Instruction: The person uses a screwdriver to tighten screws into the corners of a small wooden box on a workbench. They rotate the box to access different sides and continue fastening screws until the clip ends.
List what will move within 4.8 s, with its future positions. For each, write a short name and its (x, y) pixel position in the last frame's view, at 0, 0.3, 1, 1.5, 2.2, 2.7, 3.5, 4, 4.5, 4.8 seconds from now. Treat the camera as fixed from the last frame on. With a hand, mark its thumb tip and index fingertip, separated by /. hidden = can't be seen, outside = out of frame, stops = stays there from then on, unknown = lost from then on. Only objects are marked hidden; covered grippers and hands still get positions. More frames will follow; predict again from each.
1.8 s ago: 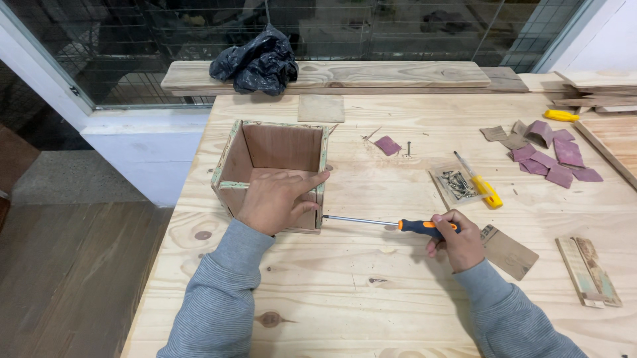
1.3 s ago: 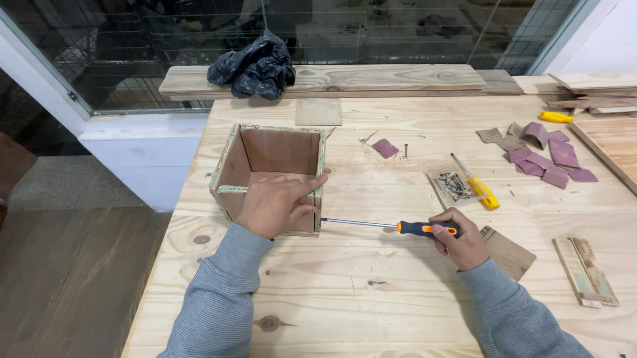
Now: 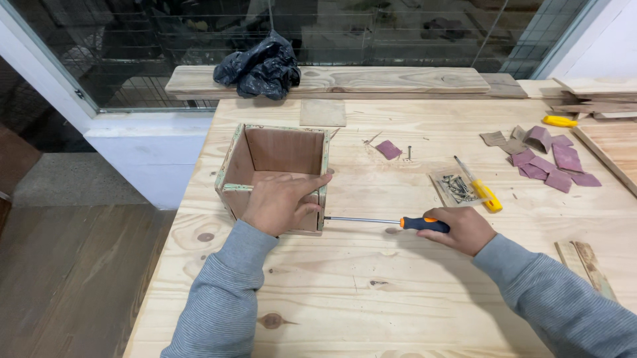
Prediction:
navy and orange screwdriver: (403, 223) (402, 224) (405, 228) (405, 230) (405, 237) (406, 230) stops
right hand: (423, 232)/(426, 219) (418, 234)/(430, 239) (427, 229)/(418, 236) (423, 241)/(432, 247) (424, 250)/(419, 256) (428, 240)/(419, 223) (421, 238)/(415, 220) (422, 235)/(423, 220) (421, 242)/(419, 229) (424, 239)/(421, 221)

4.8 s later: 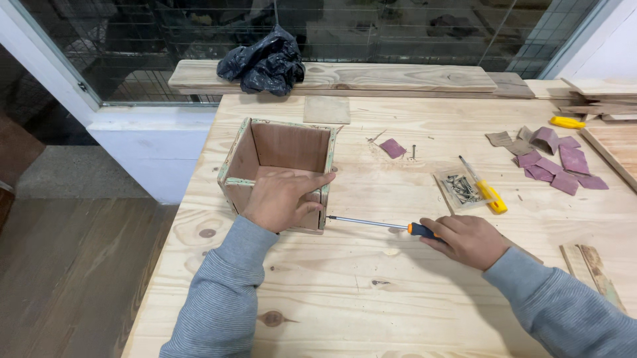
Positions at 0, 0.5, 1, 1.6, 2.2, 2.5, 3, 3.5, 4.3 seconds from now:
right hand: (426, 239)/(423, 221) (420, 239)/(422, 222) (432, 234)/(431, 228) (453, 219)/(438, 216) (462, 223)/(440, 234) (463, 229)/(446, 221) (469, 226)/(444, 226) (461, 227)/(446, 223) (455, 235)/(447, 224)

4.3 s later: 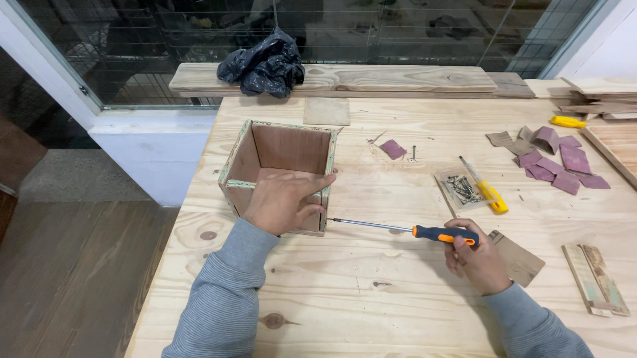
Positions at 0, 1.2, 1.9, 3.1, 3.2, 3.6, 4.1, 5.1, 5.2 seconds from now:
small dark screw: (331, 219) (332, 219) (331, 220) (332, 220) (332, 221) (332, 221) (332, 223) (429, 202) hidden
right hand: (455, 236)/(447, 225) (448, 239)/(451, 215) (456, 231)/(446, 222) (437, 261)/(430, 237) (438, 262)/(429, 240) (449, 251)/(435, 235) (451, 248)/(442, 231) (413, 197)/(415, 196) (442, 187)/(445, 187)

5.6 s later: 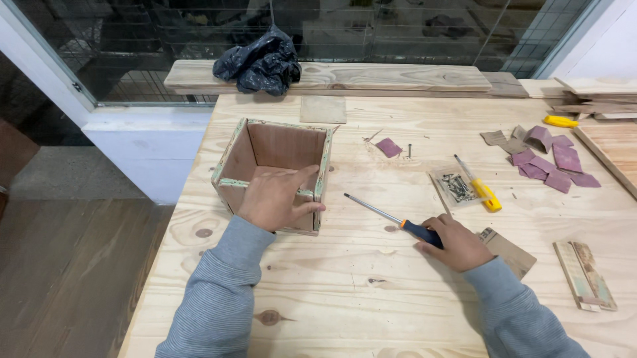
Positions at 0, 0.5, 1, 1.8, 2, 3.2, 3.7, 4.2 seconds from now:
navy and orange screwdriver: (403, 224) (408, 203) (402, 204) stops
left hand: (322, 207)/(319, 166) (323, 225)/(323, 178) (323, 220)/(324, 182) stops
right hand: (421, 244)/(424, 229) (435, 215)/(441, 205) (431, 215)/(435, 205) (432, 213)/(434, 205) (431, 215)/(434, 206) (442, 202)/(425, 213) (439, 207)/(424, 219) (444, 206)/(428, 219)

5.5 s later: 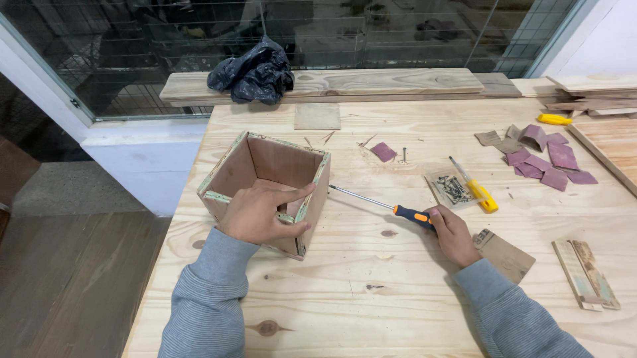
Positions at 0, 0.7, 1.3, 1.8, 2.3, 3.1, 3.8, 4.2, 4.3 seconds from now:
navy and orange screwdriver: (396, 210) (400, 201) (399, 203) (402, 199) (400, 202) (404, 198) (404, 203) stops
right hand: (434, 208)/(422, 214) (432, 209)/(437, 194) (441, 204)/(432, 203) (429, 213)/(436, 195) (451, 199)/(440, 192) (434, 219)/(442, 196) (435, 220)/(442, 193) (434, 214)/(441, 191) (444, 202)/(439, 194)

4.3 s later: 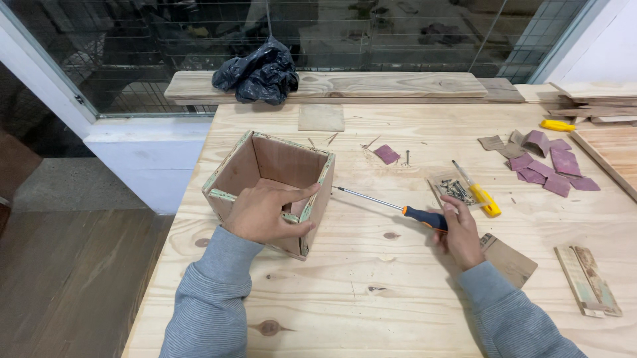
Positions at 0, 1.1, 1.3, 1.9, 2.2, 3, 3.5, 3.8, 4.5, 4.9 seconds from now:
navy and orange screwdriver: (406, 210) (407, 214) (411, 205) (407, 210) (420, 210) (397, 209) stops
right hand: (448, 206)/(442, 197) (445, 208)/(432, 209) (441, 214)/(448, 195) (442, 212)/(431, 213) (457, 214)/(447, 210) (338, 180)/(336, 193) (433, 186)/(444, 181) (422, 231)/(424, 214) (433, 220)/(432, 207) (430, 220)/(431, 207)

